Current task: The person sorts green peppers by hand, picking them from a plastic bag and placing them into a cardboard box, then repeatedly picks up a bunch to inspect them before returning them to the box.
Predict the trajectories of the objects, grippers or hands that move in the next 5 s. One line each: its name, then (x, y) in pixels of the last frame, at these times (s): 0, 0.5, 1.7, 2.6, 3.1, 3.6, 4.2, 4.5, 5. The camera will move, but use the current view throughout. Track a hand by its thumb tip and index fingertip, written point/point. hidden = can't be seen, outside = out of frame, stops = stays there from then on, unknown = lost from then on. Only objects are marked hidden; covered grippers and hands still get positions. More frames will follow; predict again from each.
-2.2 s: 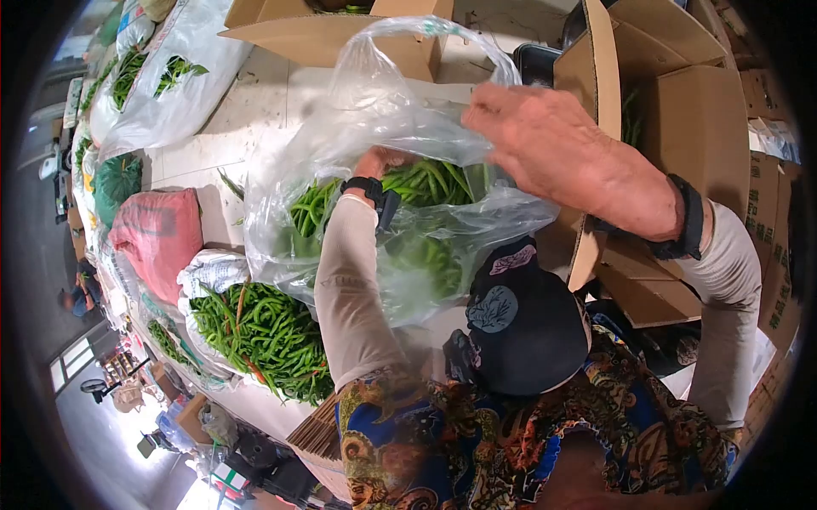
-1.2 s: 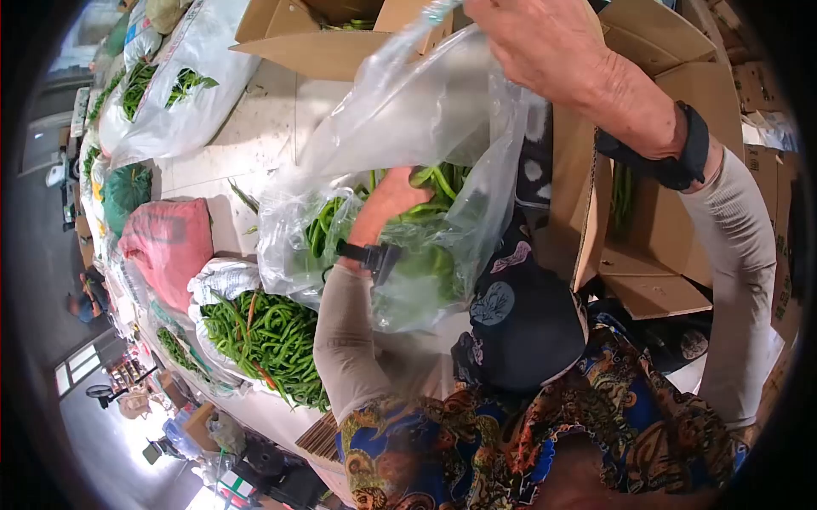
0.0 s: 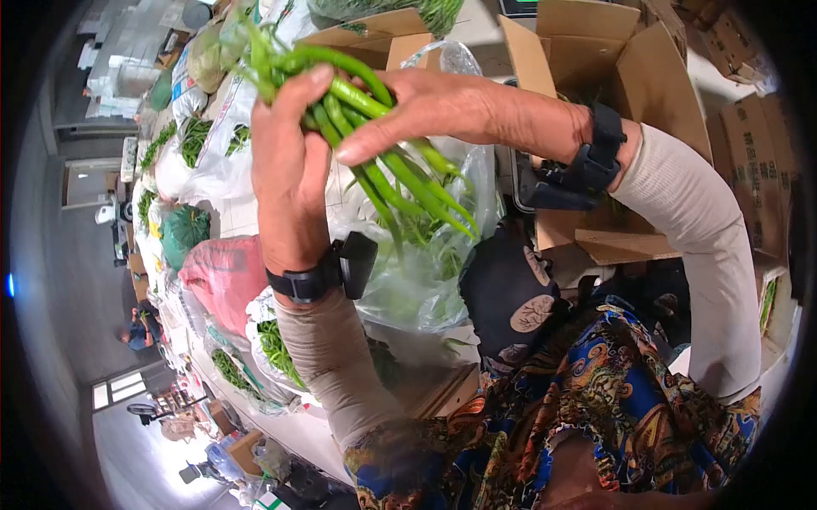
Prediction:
bunch of long green peppers: (351, 127) (667, 67) (724, 176) (708, 159) (710, 156) (707, 156) (709, 153) (714, 150) (716, 150)
long green pepper: hidden hidden hidden hidden hidden hidden (697, 163) (695, 156) (648, 131)
left hand: (324, 82)/(329, 64) outside (626, 76)/(618, 62) (682, 102)/(676, 105) (695, 144)/(672, 127) (691, 124)/(677, 121) (699, 167)/(681, 155) (699, 163)/(685, 161) (658, 102)/(649, 83)
right hand: (352, 166)/(334, 125) (671, 45)/(620, 28) (729, 138)/(714, 124) (702, 133)/(691, 125) (710, 120)/(695, 110) (699, 129)/(692, 126) (708, 118)/(692, 111) (712, 118)/(698, 110) (710, 110)/(701, 108)

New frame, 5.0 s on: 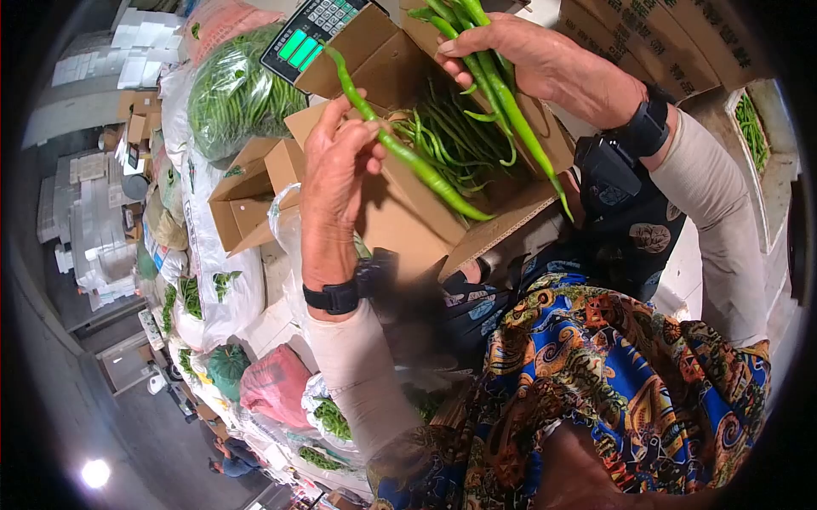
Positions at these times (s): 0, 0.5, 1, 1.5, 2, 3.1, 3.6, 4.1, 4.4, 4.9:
bunch of long green peppers: (492, 76) (478, 66) (449, 100) (477, 83) (476, 85) (476, 62) (441, 73) (415, 122) (411, 121) (391, 131)
long green pepper: (393, 144) (423, 141) hidden hidden hidden hidden hidden hidden hidden hidden
long green pepper: hidden hidden hidden (392, 87) (404, 91) (416, 123) hidden hidden hidden hidden
left hand: (374, 117)/(371, 96) (427, 159)/(426, 144) (400, 85)/(402, 90) (400, 119)/(400, 110) (391, 88)/(397, 67) (415, 106)/(414, 106) (417, 84)/(403, 89) (403, 98)/(414, 106) (401, 94)/(402, 98) (354, 98)/(362, 90)
right hand: (443, 50)/(441, 54) (450, 64)/(427, 60) (427, 126)/(426, 123) (433, 81)/(430, 85) (431, 80)/(426, 91) (446, 58)/(434, 59) (432, 105)/(425, 91) (430, 102)/(429, 119) (424, 109)/(432, 122) (427, 131)/(437, 139)

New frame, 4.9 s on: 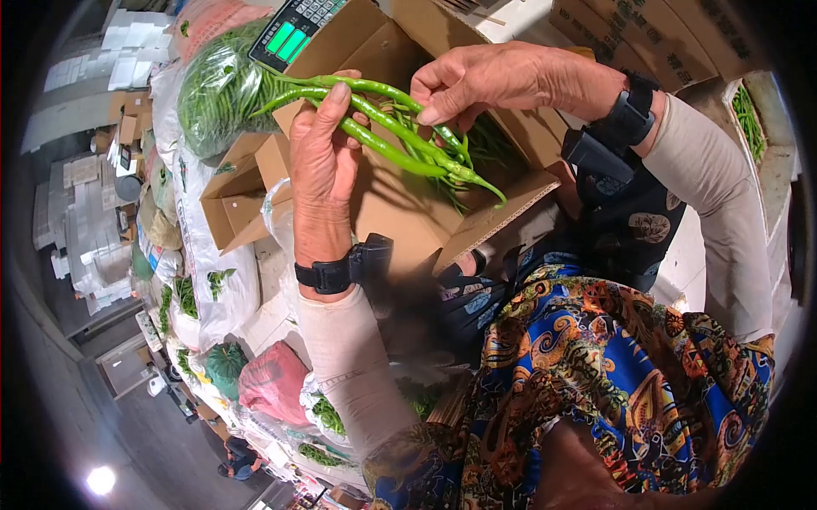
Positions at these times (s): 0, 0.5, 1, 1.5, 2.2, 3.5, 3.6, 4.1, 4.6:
clear plastic bag of green peppers: (281, 249) (281, 249) (281, 249) (281, 249) (312, 311) (253, 330) stops
bunch of long green peppers: (380, 121) (399, 124) (427, 155) (427, 155) (427, 155) hidden hidden hidden hidden
bunch of long green peppers: hidden hidden hidden hidden hidden (383, 226) (376, 233) (366, 240) (321, 276)
left hand: (341, 87)/(349, 79) (378, 87)/(382, 87) (294, 99)/(303, 92) (339, 269)/(343, 264) (378, 243)/(372, 234) (396, 237)/(387, 229) (386, 241)/(375, 228) (378, 242)/(367, 231) (329, 274)/(322, 274)
right hand: (417, 119)/(428, 128) (424, 101)/(423, 100) (443, 62)/(441, 70) (409, 117)/(417, 117) (307, 199)/(283, 180) (242, 276)/(258, 273) (243, 275)/(260, 271) (235, 276)/(252, 271) (216, 258)/(225, 261)

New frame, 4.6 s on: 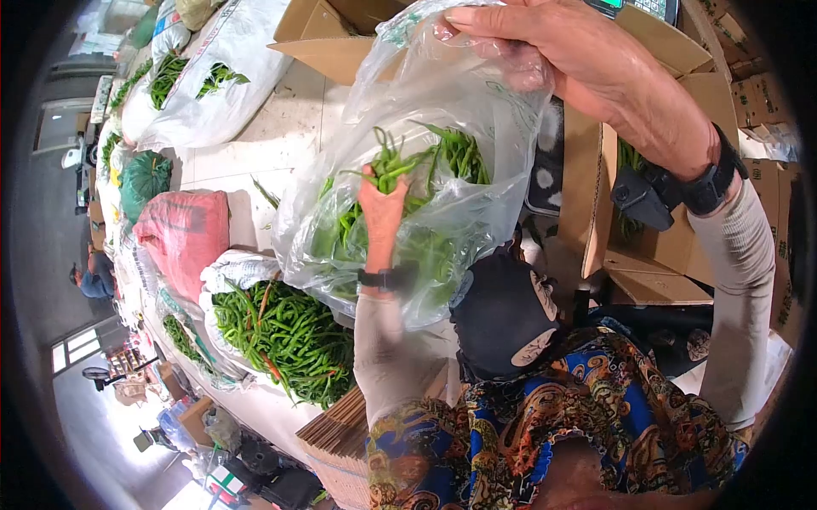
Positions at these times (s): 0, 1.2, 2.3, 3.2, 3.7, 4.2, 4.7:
clear plastic bag of green peppers: (408, 191) (491, 145) stops
bunch of long green peppers: (387, 168) (780, 244) (758, 237) (776, 254) (773, 254) (759, 236) (756, 230)
long green pepper: hidden hidden hidden (789, 205) (785, 207) (760, 181) (685, 127)
right hand: (463, 12)/(472, 34) (791, 264)/(777, 206) (766, 227)/(758, 200) (784, 242)/(776, 223) (782, 239)/(773, 220) (763, 234)/(750, 210) (765, 221)/(751, 185)

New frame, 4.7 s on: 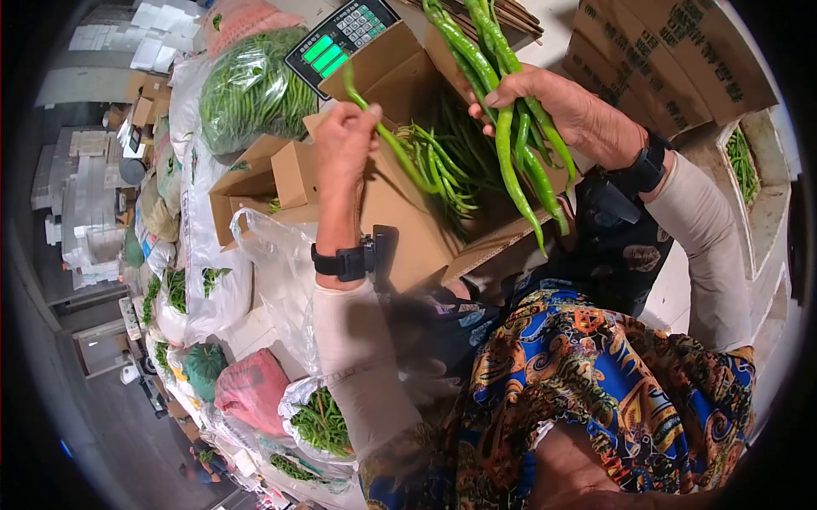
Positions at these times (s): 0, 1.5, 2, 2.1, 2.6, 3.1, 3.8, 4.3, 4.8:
bunch of long green peppers: (511, 115) (498, 115) (509, 102) (517, 93) (510, 93) (508, 92) (498, 93) (501, 84) (506, 75)
long green pepper: hidden hidden (430, 108) (395, 116) hidden hidden hidden hidden hidden
long green pepper: hidden hidden hidden hidden (468, 76) (432, 106) hidden hidden hidden
long green pepper: hidden hidden hidden hidden hidden hidden (479, 81) (415, 111) (439, 130)
left hand: (374, 104)/(368, 115) (426, 109)/(421, 109) (412, 131)/(401, 115) (395, 131)/(379, 124) (413, 132)/(392, 130) (420, 95)/(421, 98) (415, 80)/(414, 81) (373, 89)/(378, 74) (390, 103)/(377, 96)
right hand: (496, 102)/(467, 91) (471, 107)/(458, 100) (495, 116)/(487, 102) (494, 100)/(492, 95) (485, 86)/(470, 87) (477, 80)/(470, 78) (470, 78)/(452, 79) (472, 62)/(449, 70) (492, 54)/(446, 56)

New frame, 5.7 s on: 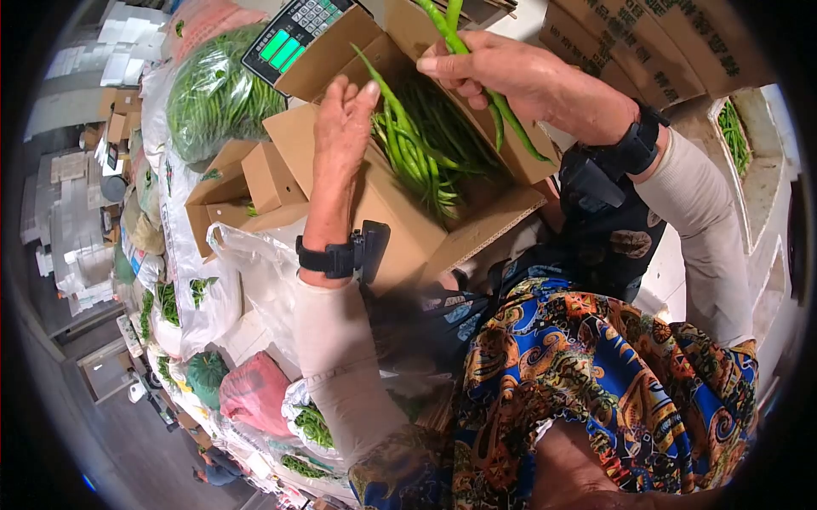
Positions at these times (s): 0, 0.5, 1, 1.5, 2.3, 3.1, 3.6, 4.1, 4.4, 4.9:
clear plastic bag of green peppers: (263, 280) (263, 280) (263, 280) (263, 280) (263, 280) (263, 280) (263, 280) (282, 335) (286, 322) (297, 309)
bunch of long green peppers: (479, 70) (409, 122) (400, 117) (403, 116) (411, 137) (407, 170) (407, 170) hidden hidden hidden
left hand: (381, 88)/(366, 83) (387, 77)/(395, 70) (338, 79)/(343, 65) (350, 77)/(359, 74) (396, 99)/(396, 97) (253, 242)/(260, 232) (351, 275)/(363, 257) (351, 249)/(341, 247) (372, 232)/(355, 229) (373, 221)/(360, 219)
right hand: (421, 66)/(437, 79) (413, 96)/(412, 112) (415, 93)/(434, 93) (418, 132)/(446, 114) (438, 87)/(446, 85) (430, 112)/(440, 113) (291, 264)/(282, 211) (303, 277)/(307, 273) (305, 272)/(310, 268) (301, 251)/(296, 242)

